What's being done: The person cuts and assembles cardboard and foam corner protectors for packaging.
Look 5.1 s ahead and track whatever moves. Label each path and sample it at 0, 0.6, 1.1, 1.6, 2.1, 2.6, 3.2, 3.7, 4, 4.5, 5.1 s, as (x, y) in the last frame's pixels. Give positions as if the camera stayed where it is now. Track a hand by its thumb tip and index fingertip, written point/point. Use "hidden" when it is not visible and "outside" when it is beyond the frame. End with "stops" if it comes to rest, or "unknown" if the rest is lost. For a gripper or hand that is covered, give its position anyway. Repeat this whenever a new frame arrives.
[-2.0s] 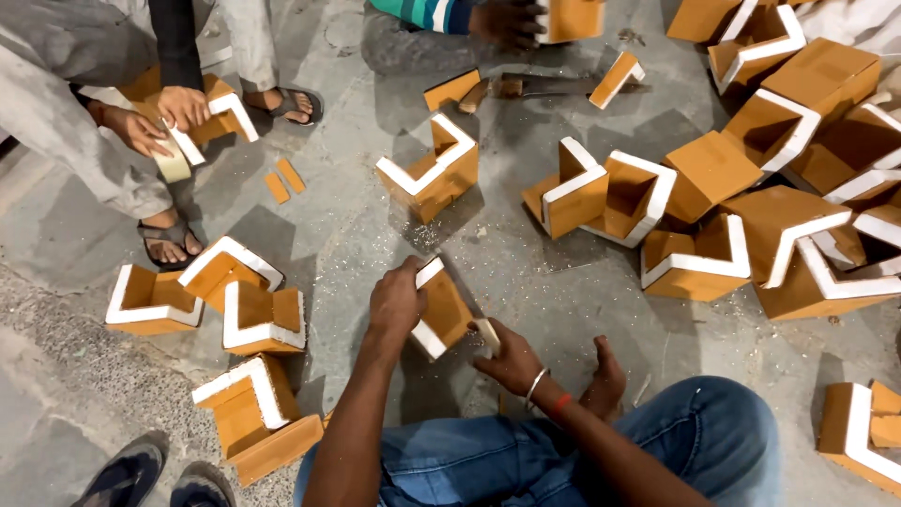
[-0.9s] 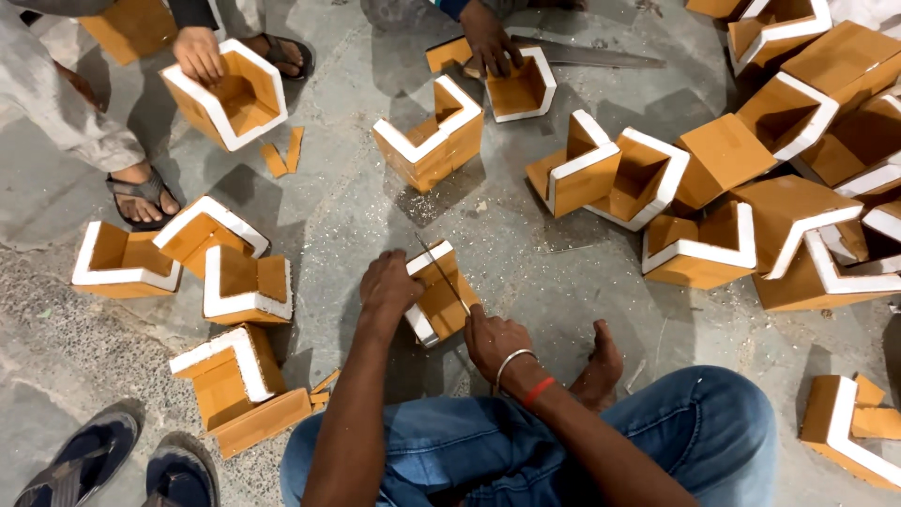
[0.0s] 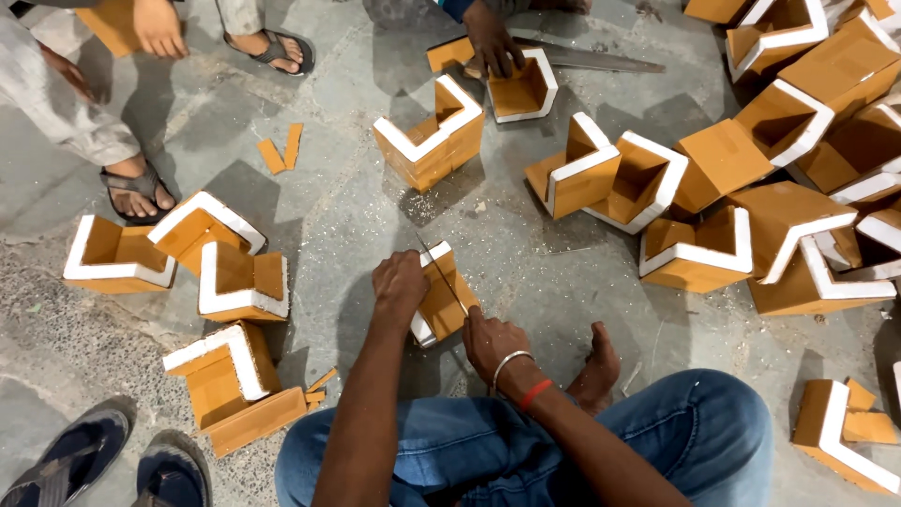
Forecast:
thin knife with pale handle: (450, 284) (427, 255) (455, 290) (456, 299) (455, 294) (465, 310) (480, 326) (493, 335) (491, 309) (462, 289) (445, 270)
cardboard and foam corner protector: (442, 293) (431, 295) (443, 291) (442, 291) (443, 287) (446, 290) (445, 287) (444, 287) (438, 269) (421, 267) (421, 261)
left hand: (424, 279)/(414, 266) (417, 277)/(417, 271) (418, 272)/(417, 266) (427, 270)/(426, 256) (428, 276)/(424, 260) (424, 275)/(418, 257) (427, 272)/(413, 250) (412, 251)/(397, 220) (451, 325)/(446, 283) (435, 289)/(422, 270) (436, 286)/(432, 267)
right hand: (466, 325)/(477, 324) (443, 290)/(452, 289) (466, 318)/(475, 319) (467, 323)/(477, 323) (469, 325)/(476, 321) (477, 346)/(487, 341) (495, 355)/(505, 353) (515, 376)/(529, 376) (519, 356)/(530, 352) (481, 324)/(492, 322) (457, 295)/(468, 294)

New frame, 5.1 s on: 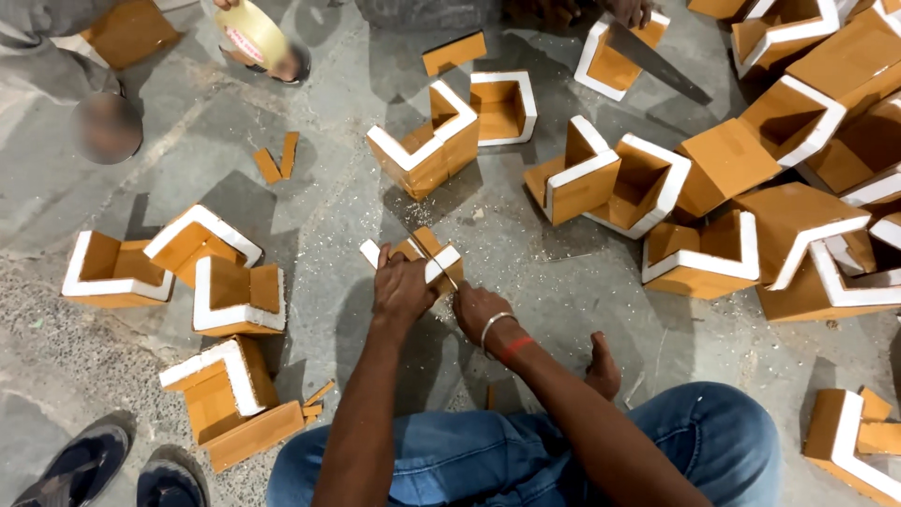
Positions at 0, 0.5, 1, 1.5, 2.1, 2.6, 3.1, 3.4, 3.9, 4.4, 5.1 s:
thin knife with pale handle: (443, 273) (446, 278) (457, 290) (464, 303) (463, 295) (475, 314) (478, 328) (459, 292) (486, 331) (491, 290) (644, 249)
cardboard and foam corner protector: (420, 265) (423, 268) (424, 262) (427, 265) (441, 288) (439, 281) (437, 281) (440, 273) (427, 267) (609, 255) (296, 304)
left hand: (435, 289)/(430, 270) (435, 290)/(428, 275) (441, 287)/(432, 274) (442, 285)/(432, 274) (445, 299)/(427, 267) (472, 250)/(436, 246) (466, 242)/(433, 232) (468, 242)/(436, 228) (444, 224)/(417, 216) (650, 289)/(615, 236) (325, 289)/(306, 276)
right hand: (456, 298)/(467, 297) (461, 309)/(468, 309) (467, 315)/(475, 314) (471, 319)/(479, 319) (477, 322)/(484, 321) (494, 346)/(503, 345) (493, 356)/(503, 354) (473, 321)/(479, 318) (510, 366)/(522, 366) (522, 346)/(528, 339) (690, 288)/(691, 262)

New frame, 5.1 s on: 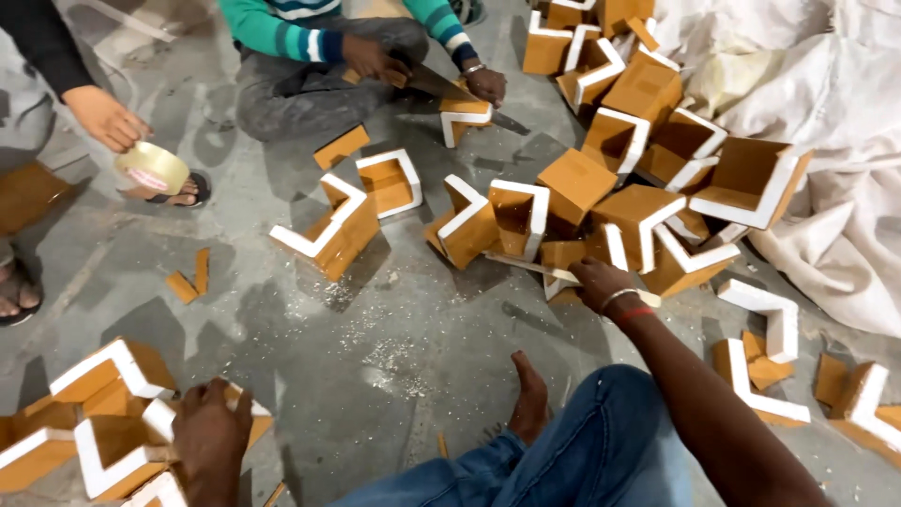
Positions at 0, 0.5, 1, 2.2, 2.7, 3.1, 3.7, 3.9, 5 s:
thin knife with pale handle: (532, 266) (411, 367) (364, 356) (332, 338) (331, 337) (358, 360) (353, 357) (366, 366) (390, 374)
cardboard and foam corner protector: (225, 420) (192, 426) stops
cardboard and foam corner protector: (580, 265) (395, 334) (352, 371) (338, 373) (339, 371) (346, 368) (346, 369) (348, 365) (345, 357)
left hand: (250, 392)/(229, 386) (372, 336)/(364, 334) (329, 364)/(318, 353) (328, 365)/(320, 352) (327, 362)/(320, 348) (329, 359)/(322, 348) (331, 357)/(323, 343) (333, 357)/(321, 340) (330, 351)/(315, 337)
right hand: (577, 287)/(571, 266) (403, 392)/(402, 353) (388, 385)/(400, 380) (356, 368)/(366, 364) (358, 364)/(368, 358) (373, 377)/(385, 378) (374, 378)/(381, 376) (386, 384)/(395, 384) (412, 399)/(425, 394)

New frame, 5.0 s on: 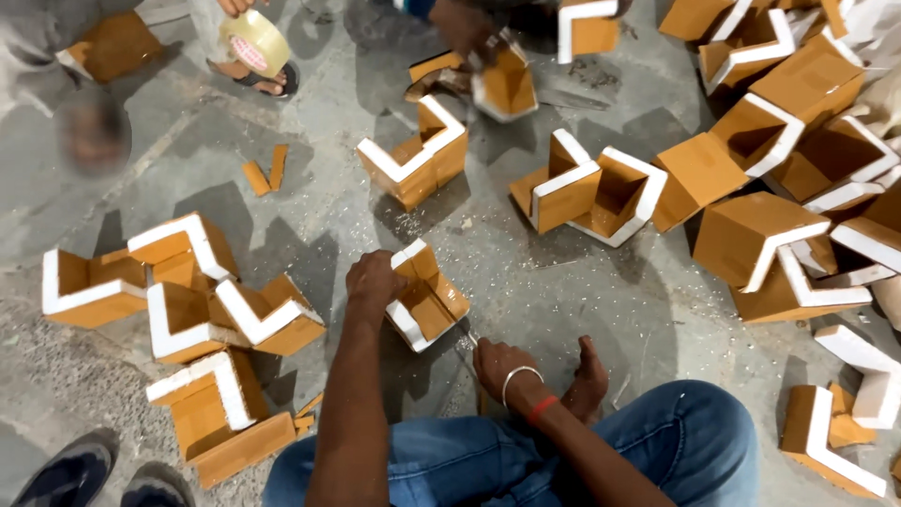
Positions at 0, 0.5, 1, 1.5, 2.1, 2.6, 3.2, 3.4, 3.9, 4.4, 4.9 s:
thin knife with pale handle: (459, 323) (458, 325) (475, 351) (468, 333) (452, 301) (446, 307) (433, 294) (451, 317) (460, 330) (460, 331) (456, 322)
left hand: (407, 283)/(394, 264) (405, 283)/(392, 265) (402, 283)/(389, 267) (397, 284)/(385, 270) (410, 285)/(398, 266) (434, 315)/(419, 303) (436, 304)/(423, 304) (430, 309)/(422, 302) (432, 312)/(425, 301) (437, 308)/(425, 296) (431, 315)/(414, 288)
right hand: (476, 353)/(487, 352) (472, 353)/(483, 351) (493, 381)/(503, 380) (484, 363)/(494, 361) (474, 338)/(485, 337) (465, 348)/(476, 346) (452, 326)/(460, 327) (469, 351)/(479, 352) (469, 354)/(475, 348) (469, 355)/(476, 354) (470, 346)/(478, 342)

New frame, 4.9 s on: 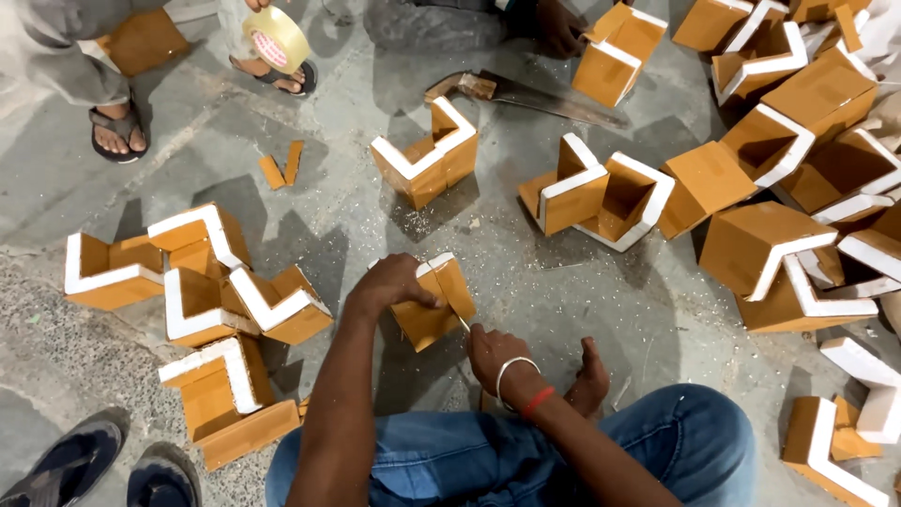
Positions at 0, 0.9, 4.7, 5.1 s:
thin knife with pale handle: (459, 317) (459, 316) (487, 357) (524, 284)
cardboard and foam corner protector: (431, 301) (425, 285) hidden (238, 256)
cardboard and foam corner protector: (766, 246) (766, 246) (426, 287) (458, 236)
left hand: (435, 308)/(418, 282) (447, 248)/(413, 236) (405, 264)/(390, 228) (419, 256)/(394, 235)
right hand: (472, 341)/(481, 338) (477, 349)/(482, 346) (420, 365)/(419, 342) (515, 299)/(527, 294)

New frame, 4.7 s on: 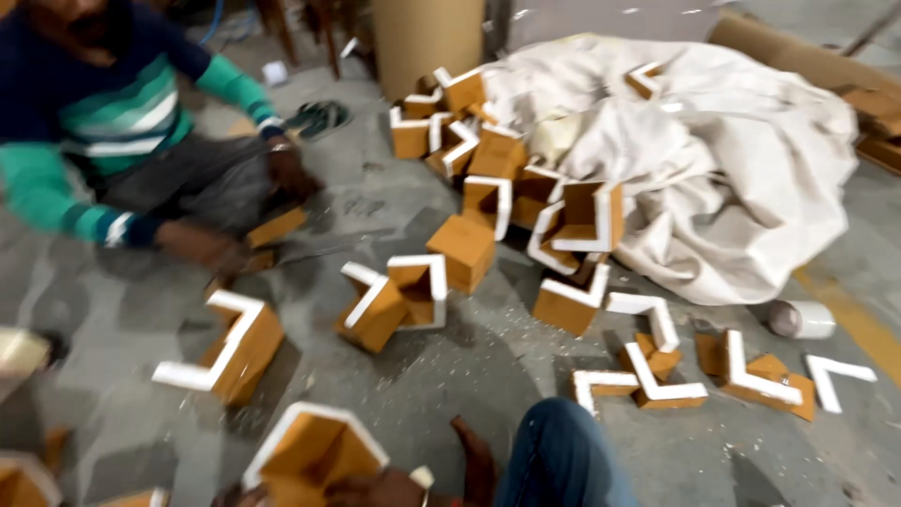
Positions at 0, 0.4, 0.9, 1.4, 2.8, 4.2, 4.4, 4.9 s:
thin knife with pale handle: (420, 480) (411, 390) (385, 391) (342, 437) (307, 457) (306, 461) (304, 459) (272, 439)
cardboard and foam corner protector: (315, 453) (329, 382) (323, 384) (301, 474) (296, 484) stops
left hand: (289, 439)/(259, 410) (301, 422)/(266, 415) (317, 370)/(290, 382) (275, 474)/(257, 463) (287, 462)/(266, 460) (285, 463)/(269, 462) (274, 467)/(269, 464) (269, 461)/(270, 460)
right hand: outside (409, 409)/(419, 397) (401, 433)/(401, 431) (372, 472)/(380, 455) (340, 489)/(352, 480) (338, 489)/(351, 482) (335, 487)/(350, 478) (301, 462)/(312, 454)

